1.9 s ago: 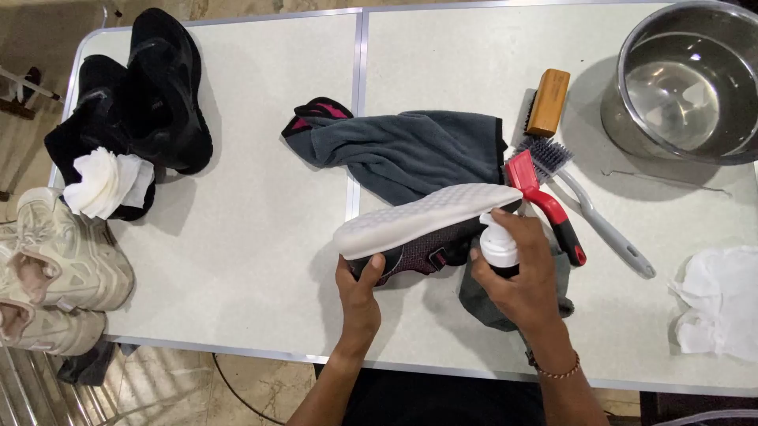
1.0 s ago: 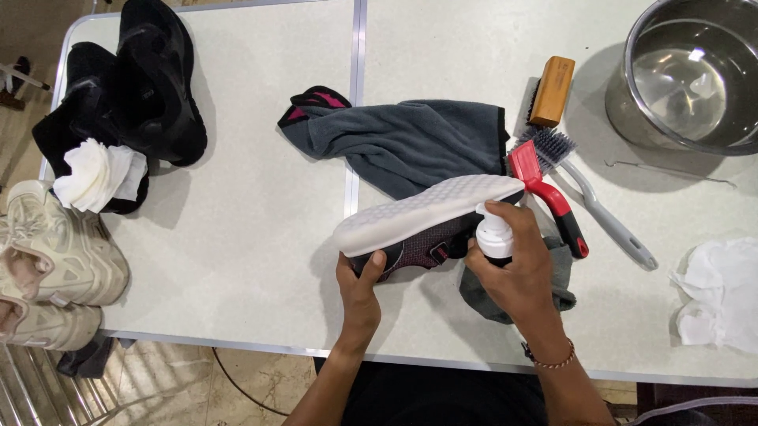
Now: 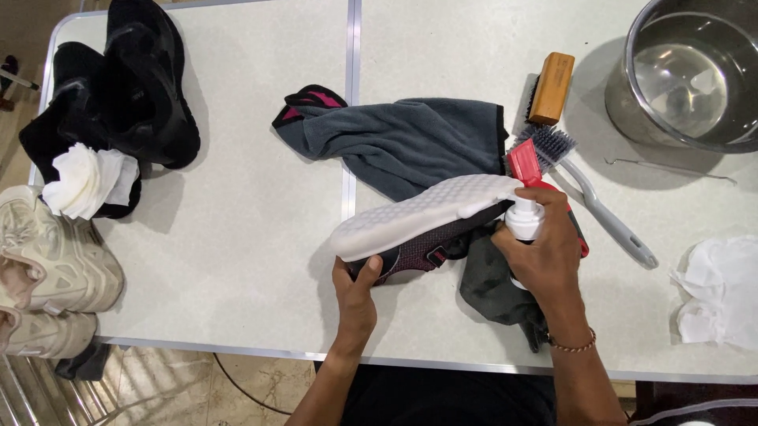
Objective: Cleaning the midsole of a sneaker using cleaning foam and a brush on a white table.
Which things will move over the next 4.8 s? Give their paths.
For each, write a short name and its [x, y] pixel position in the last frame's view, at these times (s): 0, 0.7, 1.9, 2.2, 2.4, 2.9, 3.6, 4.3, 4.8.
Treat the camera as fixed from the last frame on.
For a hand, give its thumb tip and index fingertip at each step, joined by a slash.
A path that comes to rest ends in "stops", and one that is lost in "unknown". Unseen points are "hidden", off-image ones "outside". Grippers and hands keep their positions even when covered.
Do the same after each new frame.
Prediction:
black and pink sneaker with white sole: [424, 227] [434, 239] [431, 240] [432, 239] stops
black foam bottle with white pump: [523, 225] [721, 223] [710, 216] stops
red brush with black grip: [541, 186] [541, 186] [550, 187] [546, 181] [544, 178] [590, 175] [607, 200] [644, 238] [616, 251]
left hand: [379, 258]/[357, 222] [378, 255]/[376, 229] [369, 251]/[369, 224] [369, 252]/[369, 225] [370, 251]/[369, 223] [368, 248]/[368, 223] [368, 241]/[371, 219] stops
right hand: [502, 228]/[523, 194] [715, 194]/outside [547, 211]/[561, 184] [539, 195]/[548, 170] [539, 196]/[543, 175] [577, 190]/[570, 183] [587, 206]/[578, 202] [597, 226]/[614, 233] [569, 248]/[607, 233]

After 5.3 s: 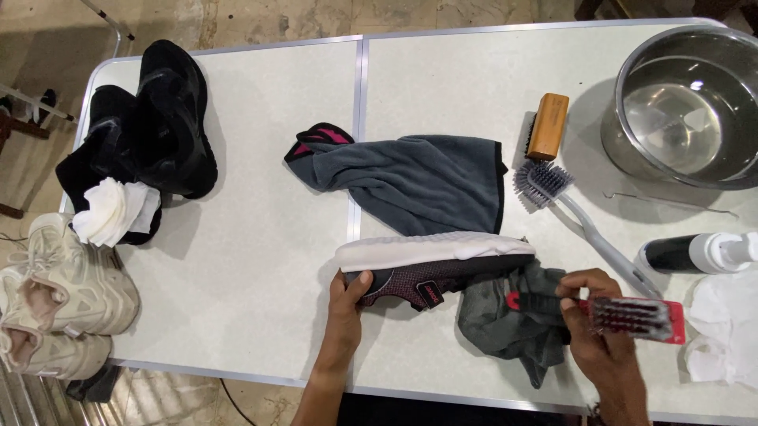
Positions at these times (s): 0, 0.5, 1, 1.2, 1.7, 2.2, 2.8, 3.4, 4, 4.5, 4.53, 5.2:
red brush with black grip: [598, 312] [549, 317] [538, 332] [501, 328] [505, 313] [584, 258] [559, 270] [578, 263] [564, 263] [575, 258] [569, 259] [555, 256]
dark gray-green cloth: [513, 317] [503, 318] [512, 310] [528, 306] [530, 316] [533, 322] stops
left hand: [369, 271]/[372, 249] [369, 271]/[372, 251] [369, 272]/[370, 250] [369, 272]/[374, 250] [372, 273]/[374, 250] [386, 260]/[377, 228] [400, 270]/[362, 224] [399, 278]/[363, 234] [409, 289]/[370, 236] [400, 282]/[369, 238] [401, 281]/[369, 238] [387, 274]/[367, 241]
right hand: [568, 301]/[567, 287] [507, 312]/[521, 301] [495, 325]/[504, 309] [488, 334]/[486, 320] [505, 331]/[504, 315] [570, 253]/[595, 263] [539, 269]/[567, 272] [559, 263]/[590, 266] [544, 262]/[576, 270] [561, 252]/[584, 272] [554, 253]/[580, 271] [536, 258]/[564, 265]

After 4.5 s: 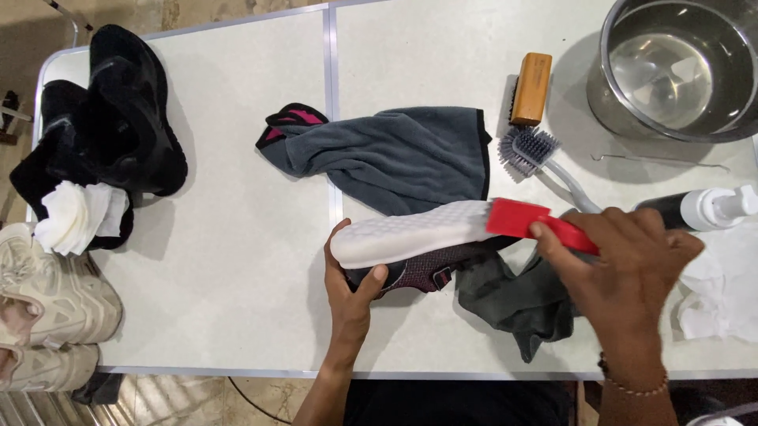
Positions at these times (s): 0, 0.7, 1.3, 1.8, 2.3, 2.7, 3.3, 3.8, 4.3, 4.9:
red brush with black grip: [555, 228] [541, 227] [553, 216] [539, 215] [547, 214] [548, 213] [561, 208] [565, 210] [567, 209] [574, 209]
left hand: [381, 268]/[348, 224] [368, 260]/[347, 227] [363, 256]/[351, 231] [361, 253]/[354, 231] [360, 252]/[353, 232] stops
right hand: [539, 224]/[567, 240] [522, 230]/[551, 235] [538, 216]/[562, 218] [523, 211]/[544, 217] [534, 205]/[547, 221] [537, 201]/[557, 213] [546, 199]/[553, 212] [554, 201]/[572, 220] [556, 201]/[569, 216] [567, 199]/[583, 224]

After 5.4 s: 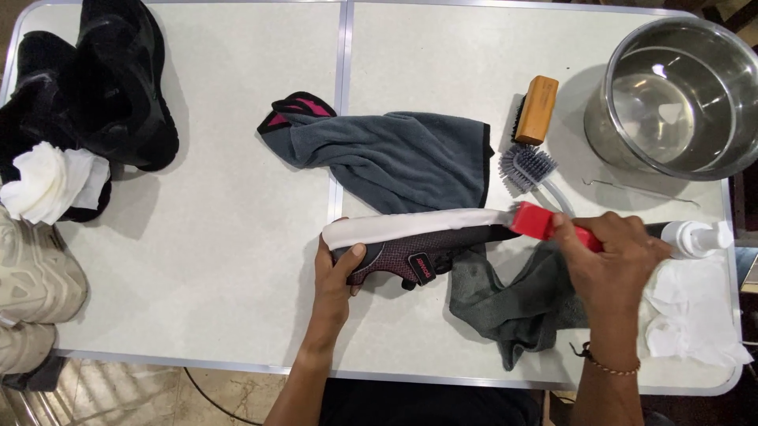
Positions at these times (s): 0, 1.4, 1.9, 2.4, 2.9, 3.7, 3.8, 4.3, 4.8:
right hand: [559, 220]/[572, 233] [561, 218]/[562, 233] [551, 213]/[557, 235] [548, 210]/[559, 235] [556, 213]/[564, 235] [553, 213]/[558, 233] [559, 216]/[562, 229] [561, 215]/[566, 240] [565, 216]/[573, 249]

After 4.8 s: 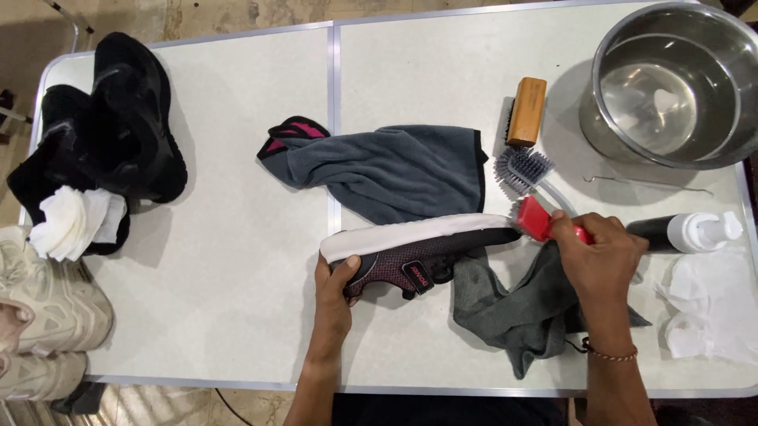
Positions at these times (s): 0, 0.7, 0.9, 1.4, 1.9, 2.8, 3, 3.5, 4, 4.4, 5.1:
red brush with black grip: [564, 226] [554, 225] [548, 233] [542, 232] [550, 232] [556, 230] [551, 230] [563, 227] [557, 231] [561, 230] [549, 230]
left hand: [356, 260]/[351, 236] [368, 268]/[354, 236] [380, 272]/[358, 231] [373, 266]/[356, 230] [370, 264]/[356, 232] [373, 267]/[356, 232] stops
right hand: [560, 216]/[571, 250] [550, 213]/[566, 226] [544, 217]/[560, 240] [538, 218]/[553, 245] [545, 217]/[560, 233] [552, 215]/[572, 248] [547, 218]/[568, 248] [561, 215]/[575, 239] [553, 218]/[571, 249] [556, 218]/[576, 251] [545, 217]/[561, 245]

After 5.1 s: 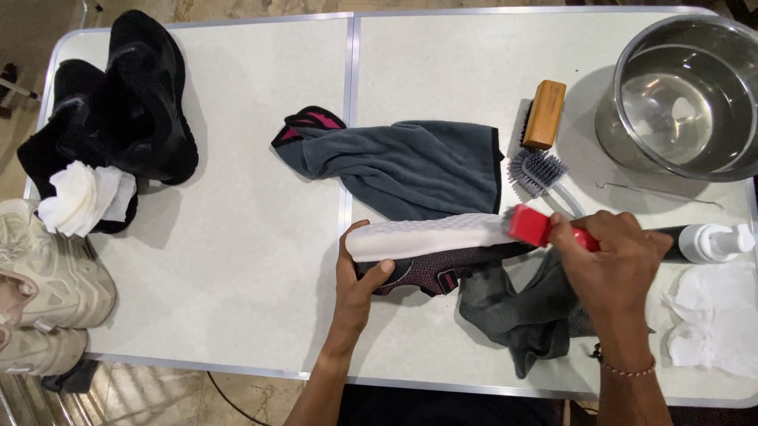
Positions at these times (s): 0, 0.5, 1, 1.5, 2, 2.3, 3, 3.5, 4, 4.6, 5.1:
red brush with black grip: [564, 233] [575, 231] [575, 233] [565, 234] [552, 241] [566, 237] [555, 239] [558, 227] [550, 231] [556, 216] [541, 220]
left hand: [390, 262]/[371, 226] [390, 264]/[371, 227] [389, 263]/[369, 224] [396, 267]/[369, 227] [408, 273]/[375, 225] [402, 271]/[371, 224] [405, 270]/[375, 230] [404, 265]/[376, 233] [407, 271]/[377, 232] stops
right hand: [561, 220]/[575, 248] [575, 219]/[591, 247] [571, 221]/[584, 243] [565, 221]/[576, 246] [557, 224]/[567, 258] [564, 222]/[577, 250] [551, 222]/[566, 244] [552, 201]/[568, 225] [539, 213]/[564, 236] [544, 197]/[572, 225] [531, 197]/[566, 230]

